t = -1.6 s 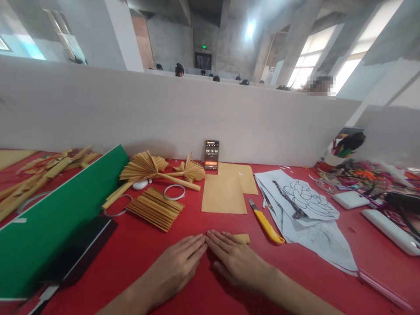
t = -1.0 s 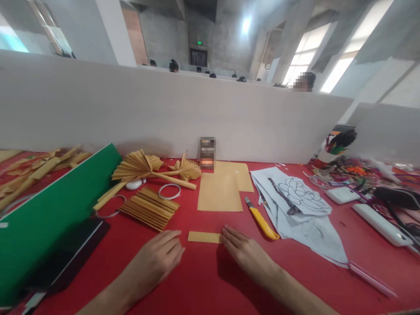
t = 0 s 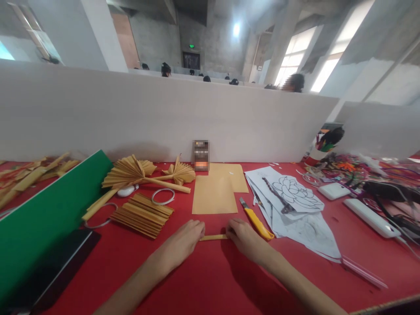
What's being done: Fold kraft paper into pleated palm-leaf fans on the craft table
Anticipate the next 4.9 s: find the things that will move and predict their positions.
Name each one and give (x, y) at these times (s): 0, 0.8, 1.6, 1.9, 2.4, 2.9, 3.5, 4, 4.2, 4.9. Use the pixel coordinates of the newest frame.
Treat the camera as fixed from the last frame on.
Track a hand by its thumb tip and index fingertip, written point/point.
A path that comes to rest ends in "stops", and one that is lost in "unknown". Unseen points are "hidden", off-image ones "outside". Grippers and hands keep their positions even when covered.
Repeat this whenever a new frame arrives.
creased kraft paper sheet: (215, 237) (216, 235) (220, 237) (221, 237) (214, 237) (207, 236) (208, 237) (208, 236) (213, 238) (227, 241)
left hand: (198, 234)/(202, 240) (216, 252)/(226, 233) (210, 251)/(224, 235) (210, 251)/(224, 235) (192, 253)/(206, 234) (174, 254)/(189, 236) (172, 255)/(188, 238) (173, 253)/(191, 237) (173, 253)/(190, 236) (191, 269)/(211, 251)
right hand: (231, 231)/(229, 238) (231, 230)/(229, 237) (235, 244)/(229, 243) (235, 246)/(229, 243) (224, 265)/(224, 238) (226, 263)/(220, 236) (231, 266)/(222, 238) (229, 273)/(220, 239) (196, 278)/(193, 237) (219, 229)/(216, 207)

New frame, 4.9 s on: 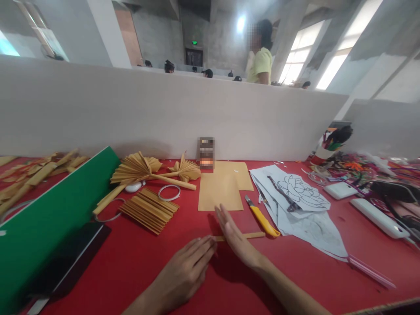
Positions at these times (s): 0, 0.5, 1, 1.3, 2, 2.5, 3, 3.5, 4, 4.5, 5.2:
creased kraft paper sheet: (233, 237) (226, 238) (227, 237) (231, 237) (230, 236) (224, 222) (208, 215) (212, 217) (212, 219) (210, 215) (216, 219)
left hand: (198, 263)/(217, 247) (204, 261)/(218, 239) (202, 261)/(217, 241) (201, 261)/(217, 241) (205, 257)/(216, 241) (221, 228)/(221, 225) (213, 215)/(216, 213) (213, 212)/(218, 217) (214, 214)/(222, 221) (203, 207)/(203, 217) (209, 210)/(213, 209)
right hand: (225, 226)/(222, 204) (242, 258)/(243, 230) (236, 255)/(241, 230) (234, 256)/(234, 232) (225, 260)/(231, 234) (229, 225)/(228, 228) (219, 213)/(217, 211) (216, 210)/(221, 213) (215, 212)/(218, 217) (222, 208)/(225, 216) (217, 217)/(215, 217)

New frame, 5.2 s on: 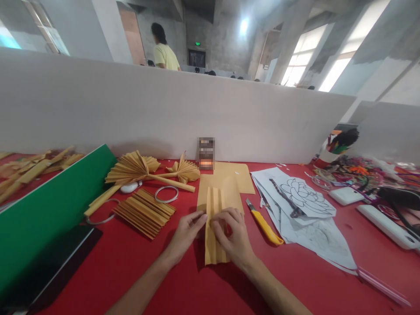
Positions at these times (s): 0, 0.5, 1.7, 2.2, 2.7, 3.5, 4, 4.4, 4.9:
creased kraft paper sheet: (216, 225) (215, 229) (209, 214) (218, 210) (215, 211) (212, 214) stops
left hand: (208, 215)/(212, 213) (211, 217)/(213, 215) (193, 205)/(193, 209) (194, 216)/(201, 206) (205, 223)/(209, 225) (191, 242)/(206, 236) (181, 248)/(200, 238) (191, 252)/(213, 237) (193, 252)/(213, 236)
right hand: (217, 222)/(215, 222) (209, 229)/(213, 225) (233, 209)/(236, 215) (234, 192)/(232, 193) (222, 229)/(220, 234) (217, 242)/(209, 237) (225, 237)/(220, 240) (226, 233)/(223, 239) (229, 233)/(225, 238)

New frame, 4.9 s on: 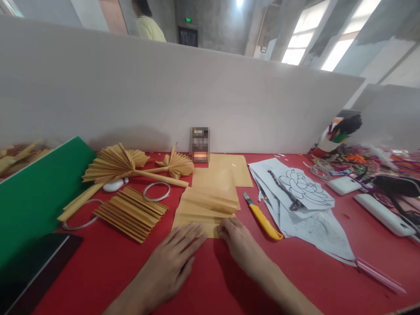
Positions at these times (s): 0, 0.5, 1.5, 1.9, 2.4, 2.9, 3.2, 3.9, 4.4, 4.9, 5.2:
creased kraft paper sheet: (206, 214) (206, 215) (204, 215) (204, 212) (215, 285) (208, 268) (209, 269) (208, 269) (216, 257) (220, 255) (216, 254)
left hand: (188, 254)/(208, 236) (183, 256)/(202, 235) (166, 261)/(180, 236) (181, 239)/(197, 235) (202, 240)/(197, 248) (187, 233)/(193, 235) (183, 240)/(192, 235) (199, 229)/(200, 235) (202, 226)/(202, 224) (203, 228)/(208, 223) (200, 223)/(203, 216)
right hand: (226, 230)/(222, 236) (223, 255)/(207, 239) (229, 259)/(223, 237) (217, 238)/(211, 235) (230, 233)/(232, 243) (231, 231)/(227, 234) (233, 234)/(227, 233) (208, 227)/(209, 233) (207, 223)/(204, 227) (212, 232)/(200, 223) (208, 229)/(199, 222)

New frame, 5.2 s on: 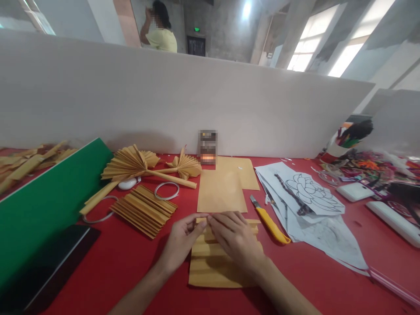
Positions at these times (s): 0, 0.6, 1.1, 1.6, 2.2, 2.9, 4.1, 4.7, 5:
creased kraft paper sheet: (224, 252) (224, 251) (222, 254) (220, 255) (219, 256) (212, 264) (208, 273) (224, 243) (223, 240)
left hand: (209, 221)/(211, 215) (206, 220)/(210, 218) (207, 222)/(211, 226) (204, 219)/(207, 223) (205, 220)/(207, 226) (208, 230)/(209, 232) (216, 238)/(216, 249) (204, 224)/(200, 242) (200, 218)/(195, 233)
right hand: (216, 228)/(208, 221) (218, 221)/(213, 222) (215, 223)/(212, 227) (223, 222)/(223, 226) (222, 224)/(222, 230) (225, 229)/(224, 234) (219, 219)/(222, 230) (240, 201)/(241, 210) (242, 200)/(242, 208)

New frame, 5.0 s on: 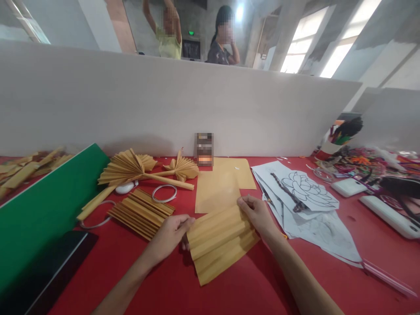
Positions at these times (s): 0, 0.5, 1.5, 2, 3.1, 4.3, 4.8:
creased kraft paper sheet: (221, 239) (215, 264) (221, 246) (213, 214) (211, 216) stops
left hand: (197, 218)/(193, 234) (208, 231)/(212, 232) (205, 230)/(205, 237) (179, 232)/(192, 220) (199, 237)/(211, 237) (209, 255)/(225, 235) (210, 257)/(224, 233)
right hand: (238, 199)/(239, 208) (222, 215)/(224, 218) (234, 204)/(235, 211) (235, 215)/(225, 215) (224, 229)/(221, 236) (244, 239)/(229, 235) (246, 242)/(232, 230)

